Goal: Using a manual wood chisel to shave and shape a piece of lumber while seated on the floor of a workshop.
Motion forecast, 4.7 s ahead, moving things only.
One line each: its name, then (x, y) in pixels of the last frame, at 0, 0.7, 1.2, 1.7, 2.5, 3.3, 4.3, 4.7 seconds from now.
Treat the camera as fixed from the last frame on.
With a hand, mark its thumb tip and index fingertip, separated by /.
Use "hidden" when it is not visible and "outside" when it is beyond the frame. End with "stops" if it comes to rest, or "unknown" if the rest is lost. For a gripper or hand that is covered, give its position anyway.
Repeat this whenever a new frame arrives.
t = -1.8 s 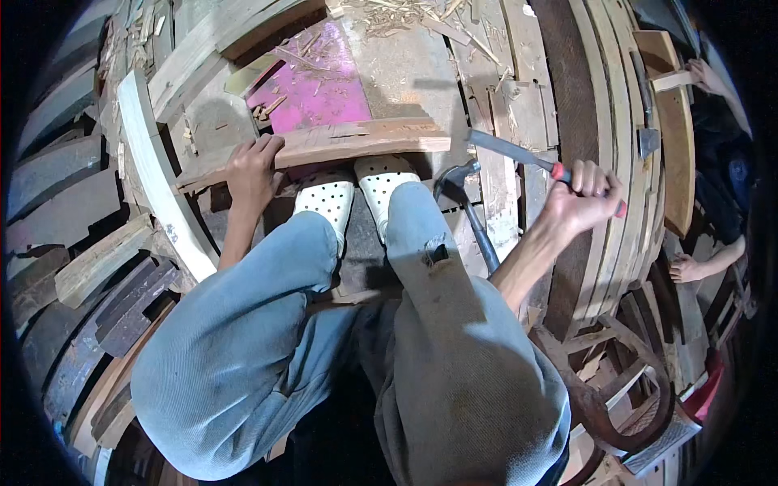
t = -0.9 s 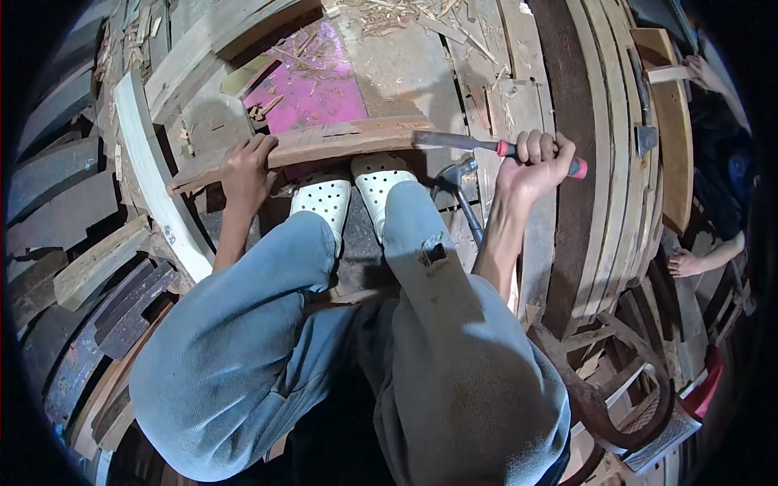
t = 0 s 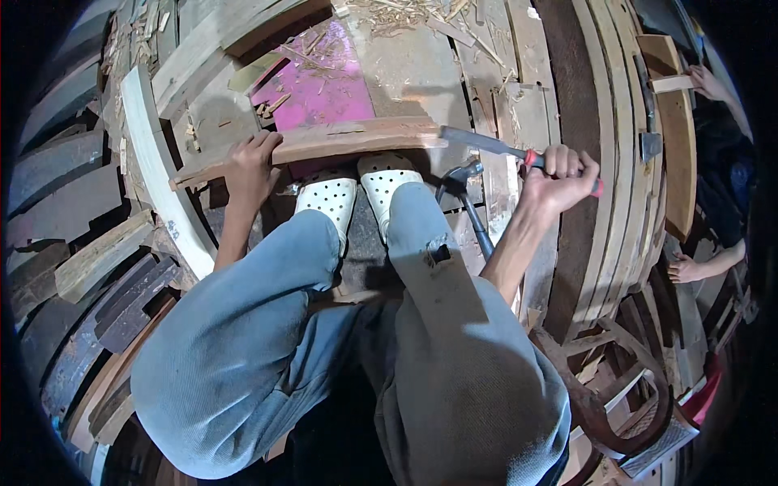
red and black handled chisel: (523, 154) (542, 159) (487, 144) (430, 153) (531, 154) (437, 134) (534, 144) (498, 141)
reddish-brown wooden plank: (311, 143) (304, 145) (304, 147) (303, 145) (306, 139) (298, 141) (297, 144) (287, 144)
left hand: (275, 166)/(278, 140) (267, 168)/(269, 142) (271, 169)/(273, 142) (274, 169)/(275, 142) (290, 157)/(271, 134) (285, 157)/(266, 139) (283, 163)/(265, 141) (278, 163)/(261, 141)
right hand: (586, 152)/(575, 177) (604, 164)/(592, 189) (558, 127)/(549, 160) (483, 112)/(481, 139) (597, 151)/(583, 180) (508, 107)/(501, 137) (598, 142)/(582, 170) (574, 133)/(560, 164)

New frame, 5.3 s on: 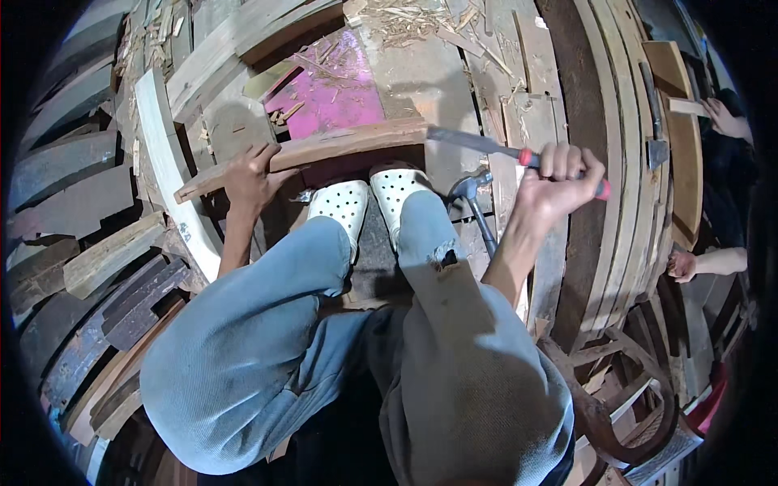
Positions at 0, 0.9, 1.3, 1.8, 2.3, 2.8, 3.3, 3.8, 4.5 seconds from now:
red and black handled chisel: (519, 154) (519, 181) (563, 174) (552, 185) (527, 182) (481, 171) (464, 186) (552, 198) (525, 187)
reddish-brown wooden plank: (304, 149) (338, 171) (341, 171) (338, 171) stops
left hand: (293, 170)/(276, 148) (333, 197)/(317, 164) (329, 199)/(320, 158) (326, 200)/(319, 158) (325, 199)/(316, 157) (324, 200)/(315, 158) (320, 196)/(315, 156) stops
right hand: (587, 149)/(575, 175) (579, 156)/(572, 187) (614, 161)/(607, 193) (606, 170)/(602, 201) (585, 158)/(580, 189) (541, 143)/(539, 171) (520, 153)/(518, 172) (602, 181)/(592, 207) (580, 168)/(574, 194)

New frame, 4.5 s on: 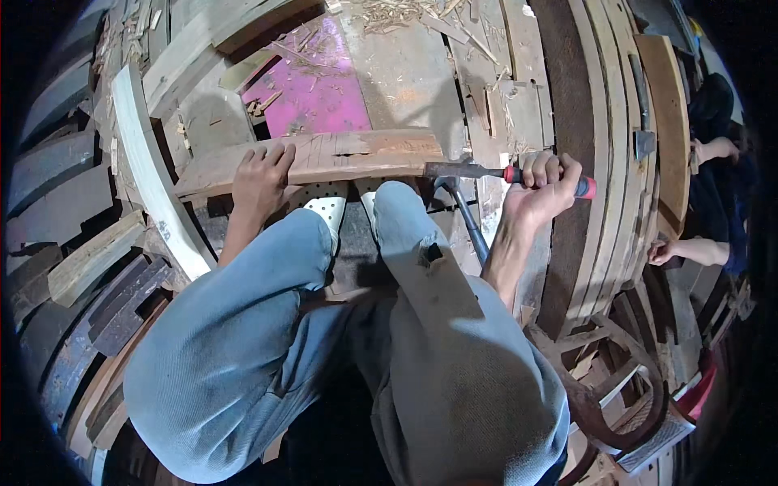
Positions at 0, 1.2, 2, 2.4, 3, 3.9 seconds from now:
red and black handled chisel: (508, 174) (506, 174) (549, 186) (520, 176) (538, 182) (494, 172)
right hand: (566, 155)/(560, 181) (566, 159)/(558, 179) (601, 182)/(590, 208) (580, 169)/(572, 194) (594, 178)/(581, 206) (560, 159)/(551, 185)

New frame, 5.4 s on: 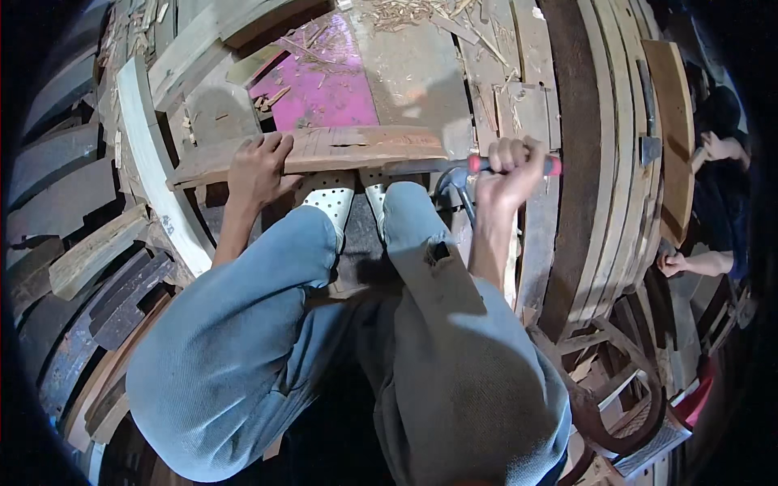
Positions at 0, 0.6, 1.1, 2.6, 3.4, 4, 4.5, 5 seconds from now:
red and black handled chisel: (472, 164) (493, 165) (502, 171) (530, 174) (508, 175) (364, 181) (351, 182) (331, 179)
reddish-brown wooden plank: (309, 151) (308, 151) (318, 148) (304, 150) (324, 149) (323, 142) (332, 140) (337, 145)
left hand: (301, 177)/(288, 139) (294, 179)/(286, 139) (298, 175)/(290, 138) (290, 173)/(284, 136) (316, 175)/(302, 147) (308, 162)/(301, 136) (308, 152)/(309, 133) (301, 158)/(303, 139)
right hand: (531, 139)/(525, 169) (555, 145)/(547, 171) (570, 158)/(560, 185) (593, 172)/(577, 199) (595, 182)/(569, 194) (324, 213)/(336, 178) (313, 209)/(314, 181) (286, 213)/(282, 194)

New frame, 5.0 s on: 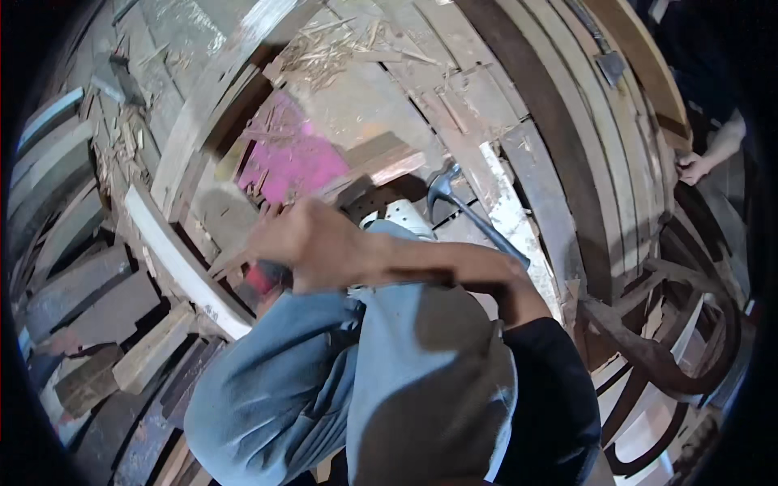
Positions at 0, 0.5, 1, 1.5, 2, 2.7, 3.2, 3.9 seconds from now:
red and black handled chisel: (304, 239) (312, 251) (308, 234) (310, 228) (314, 229) (312, 231) (303, 227) (306, 223)
right hand: (280, 277)/(270, 264) (283, 296)/(267, 275) (282, 274)/(266, 263) (282, 262)/(272, 252) (285, 263)/(268, 247) (284, 273)/(267, 260) (281, 254)/(271, 241) (283, 262)/(269, 248)

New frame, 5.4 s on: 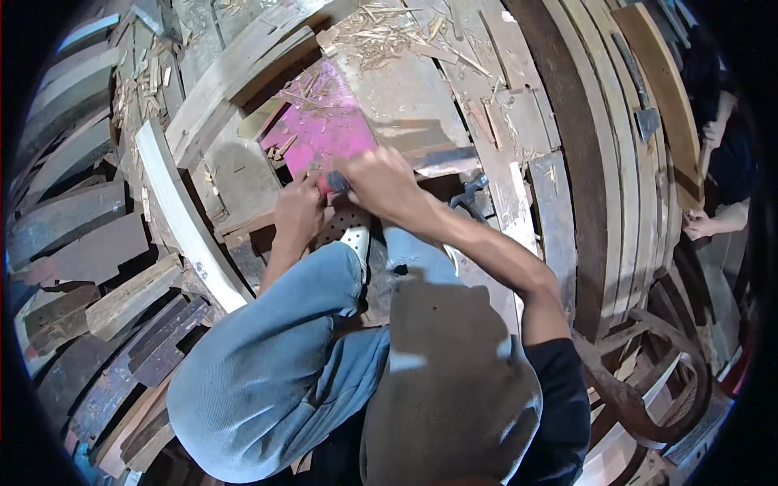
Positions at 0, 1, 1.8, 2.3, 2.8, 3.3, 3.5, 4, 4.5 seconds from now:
red and black handled chisel: (395, 168) (345, 219) (350, 213) (356, 192) (371, 213) (356, 212) (366, 195) (354, 203) (418, 175)
reddish-brown wooden plank: (346, 186) (353, 182) (352, 182) (356, 175) (351, 183) (350, 171) (359, 178) (359, 172) (359, 180)
left hand: (332, 201)/(327, 177) (336, 196)/(334, 180) (340, 192)/(339, 178) (331, 191)/(330, 179) (334, 199)/(329, 181) (340, 188)/(335, 174) (348, 190)/(342, 176) (349, 191)/(341, 176) (354, 193)/(342, 173)
right hand: (343, 194)/(334, 179) (311, 241)/(303, 223) (319, 230)/(310, 207) (315, 218)/(310, 203) (335, 245)/(318, 219) (326, 241)/(311, 221) (325, 230)/(309, 204) (324, 229)/(310, 211) (352, 198)/(348, 176)

